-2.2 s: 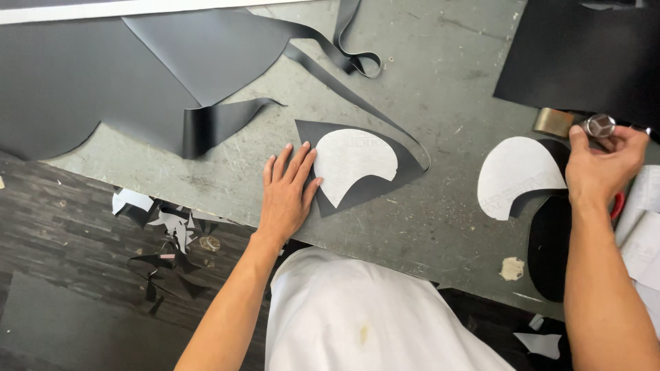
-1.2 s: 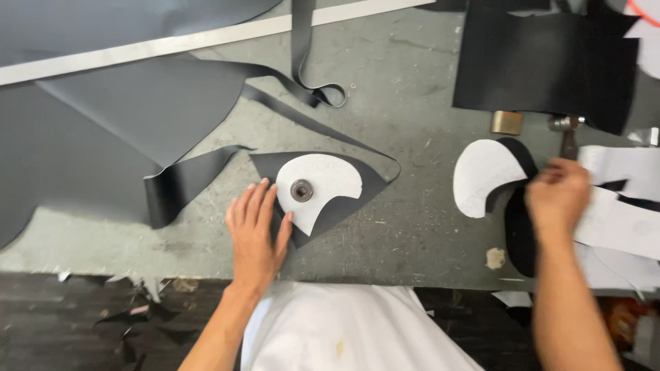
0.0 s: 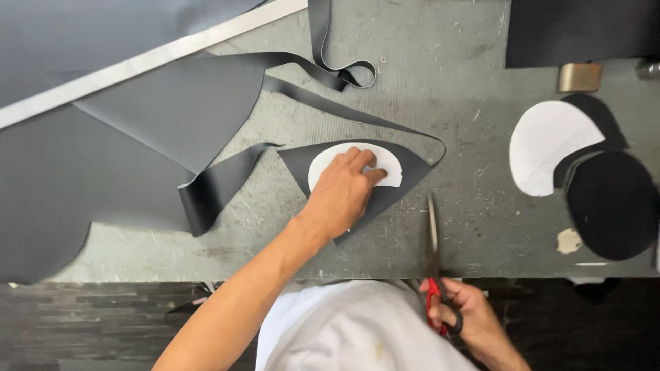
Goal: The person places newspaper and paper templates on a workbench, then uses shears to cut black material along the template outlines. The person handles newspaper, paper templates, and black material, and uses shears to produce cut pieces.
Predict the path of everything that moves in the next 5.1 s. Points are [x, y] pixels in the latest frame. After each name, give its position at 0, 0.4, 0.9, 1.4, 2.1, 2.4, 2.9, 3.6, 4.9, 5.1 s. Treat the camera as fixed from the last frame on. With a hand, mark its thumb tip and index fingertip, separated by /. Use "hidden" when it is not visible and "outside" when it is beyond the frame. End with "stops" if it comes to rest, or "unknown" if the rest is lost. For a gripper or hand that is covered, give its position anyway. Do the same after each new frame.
red and black handled shears: [434, 266] [376, 250] [366, 251] [366, 248] [393, 245] [407, 238] [407, 237] [356, 243] [432, 214] [433, 211]
left hand: [365, 186]/[384, 171] [358, 186]/[386, 176] [354, 187]/[382, 176] [352, 187]/[381, 174] [350, 186]/[379, 173] [350, 186]/[378, 172] [351, 185]/[379, 171] [349, 188]/[377, 172] [365, 182]/[384, 154] [366, 185]/[385, 156]
right hand: [426, 304]/[421, 286] [345, 289]/[354, 271] [332, 281]/[343, 272] [334, 278]/[344, 269] [375, 287]/[378, 271] [399, 284]/[400, 265] [396, 282]/[404, 266] [331, 270]/[334, 266] [429, 257]/[436, 248] [435, 259]/[439, 248]

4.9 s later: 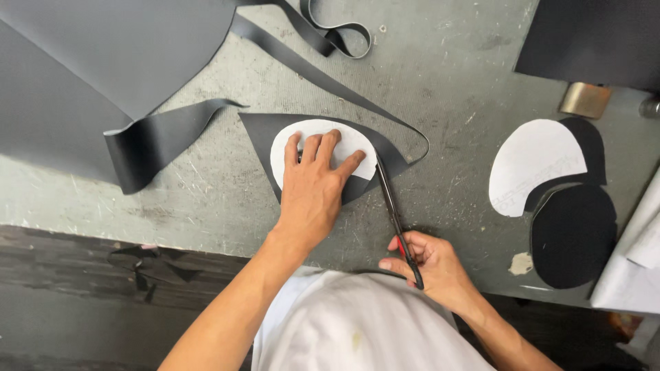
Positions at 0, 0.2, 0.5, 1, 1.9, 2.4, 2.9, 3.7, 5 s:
red and black handled shears: [396, 225] [399, 222] [407, 223] [423, 212] [435, 181] [436, 165] [437, 152] [439, 131] [373, 254]
left hand: [333, 175]/[360, 150] [334, 179]/[361, 152] [332, 179]/[352, 141] [348, 173]/[354, 142] [352, 171]/[338, 132] [353, 172]/[336, 131] [354, 171]/[334, 130] [358, 171]/[328, 129] [292, 206]/[283, 181]
right hand: [382, 264]/[390, 254] [388, 267]/[393, 255] [398, 268]/[402, 255] [421, 260]/[424, 243] [441, 228]/[446, 208] [445, 208]/[449, 188] [448, 195]/[454, 174] [461, 169]/[460, 146] [380, 308]/[382, 280]

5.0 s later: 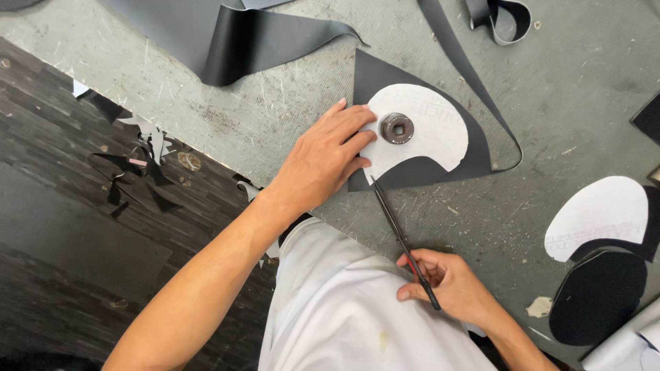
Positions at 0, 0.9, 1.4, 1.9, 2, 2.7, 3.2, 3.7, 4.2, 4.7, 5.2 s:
red and black handled shears: [402, 243] [389, 245] [379, 247] [364, 228] [356, 230] [327, 221] [323, 215] [300, 207] [283, 189] [264, 170] [235, 140]
left hand: [365, 167]/[372, 138] [359, 164]/[366, 138] [345, 147]/[366, 140] [341, 145]/[367, 137] [338, 143]/[378, 124] [318, 112]/[372, 105] [315, 107]/[370, 104] [307, 94]/[363, 100] [308, 96]/[359, 106] [343, 68]/[366, 97] [316, 59]/[348, 87]
right hand: [398, 296]/[401, 271] [378, 296]/[386, 277] [363, 289]/[373, 274] [346, 280]/[357, 265] [341, 277]/[350, 262] [297, 255]/[311, 248] [292, 246]/[304, 236] [265, 226]/[277, 216] [242, 208]/[255, 201] [215, 180]/[233, 173] [177, 132]/[202, 132]

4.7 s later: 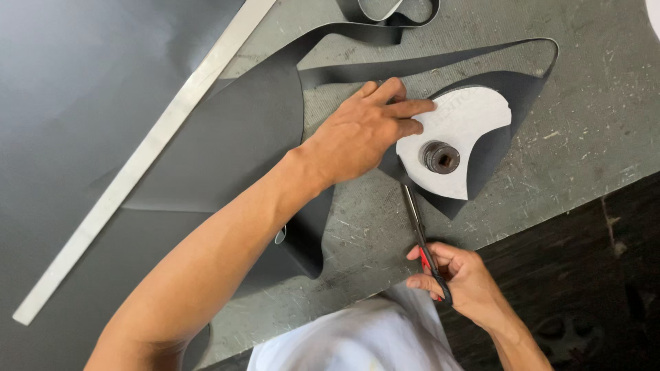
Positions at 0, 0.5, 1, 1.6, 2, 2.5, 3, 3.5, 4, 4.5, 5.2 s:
red and black handled shears: [422, 239] [385, 245] [378, 252] [349, 245] [332, 233] [319, 218] [326, 196] [330, 178] [523, 265] [434, 252] [294, 105]
tapered black material offcut: [423, 64] [423, 64] [423, 64] [423, 64] [423, 64] [423, 64] [423, 64] [423, 64] [425, 183] [369, 83] [369, 83]
left hand: [381, 138]/[417, 129] [362, 155]/[399, 142] [364, 150]/[396, 148] [345, 164]/[419, 112] [336, 158]/[414, 109] [333, 165]/[410, 107] [332, 163]/[416, 97] [329, 146]/[407, 73] [388, 156]/[405, 125] [413, 171]/[426, 119] [275, 131]/[249, 97]
right hand: [407, 283]/[409, 263] [358, 282]/[366, 263] [348, 285]/[359, 266] [319, 268]/[328, 257] [303, 249]/[311, 237] [290, 230]/[295, 223] [292, 217]/[295, 212] [302, 201]/[300, 203] [553, 251]/[532, 249] [405, 281]/[413, 270] [280, 151]/[301, 146]

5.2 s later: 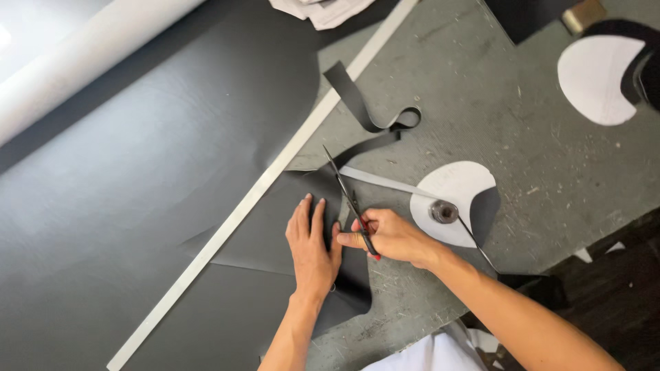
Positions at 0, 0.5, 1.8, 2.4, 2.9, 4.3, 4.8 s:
red and black handled shears: [353, 206] [389, 207] [594, 320] [480, 336] [493, 314] [477, 305] [466, 301]
white crescent paper template: [452, 193] [452, 193] [452, 193] [452, 193] [452, 193] [452, 193] [445, 210]
triangular black material piece: [485, 211] [485, 211] [485, 211] [485, 211] [485, 211] [485, 211] [470, 218]
long black material strip: [397, 124] [397, 124] [519, 122] [484, 156] stops
tapered black material offcut: [412, 190] [412, 190] [534, 237] hidden hidden hidden hidden
left hand: [337, 226]/[321, 201] [347, 198]/[326, 163] [502, 149]/[517, 104] [423, 187]/[431, 166] [433, 193]/[430, 161] [420, 248]/[439, 219] [415, 244]/[437, 221]
right hand: [341, 239]/[357, 238] [373, 259]/[384, 245] [583, 329]/[612, 321] outside/[472, 355] [494, 357]/[492, 338] [471, 350]/[473, 335] [456, 344]/[460, 331]

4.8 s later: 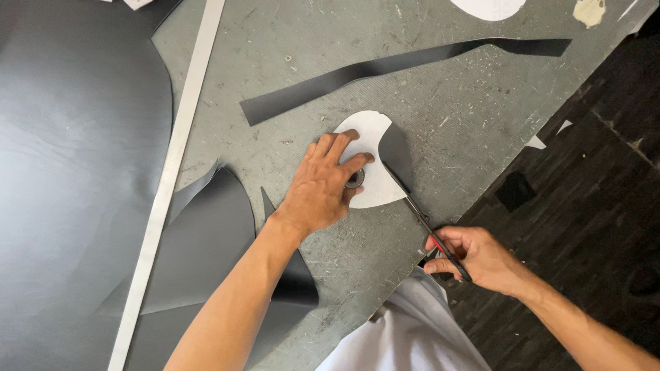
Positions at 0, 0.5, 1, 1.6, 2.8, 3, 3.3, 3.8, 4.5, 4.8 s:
metal socket weight: [356, 178] [356, 178] [356, 178] [356, 178] [356, 178] [356, 178] [356, 178] [356, 178] [356, 178] [366, 139]
red and black handled shears: [426, 224] [417, 240] [391, 253] [356, 256] [322, 237] [323, 234] [330, 233] [493, 233] outside outside
white crescent paper template: [366, 155] [355, 166] [337, 185] [331, 194] [347, 189] [349, 187] [356, 188] [360, 180] [426, 94] [426, 94]
triangular black material piece: [396, 154] [387, 164] [370, 179] [361, 186] [374, 186] [377, 183] [386, 184] hidden hidden hidden
left hand: [357, 192]/[371, 160] [351, 195]/[366, 149] [355, 204]/[366, 158] [349, 203]/[362, 156] [340, 201]/[371, 153] [340, 199]/[372, 150] [341, 198]/[372, 148] [364, 163]/[368, 120] [564, 158]/[585, 130] [395, 151]/[358, 124]
right hand: [427, 269]/[429, 254] [406, 273]/[410, 259] [370, 277]/[377, 268] [334, 267]/[340, 262] [310, 227]/[309, 232] [311, 225]/[312, 230] [316, 223]/[320, 230] [468, 229]/[460, 235] [624, 18]/outside outside

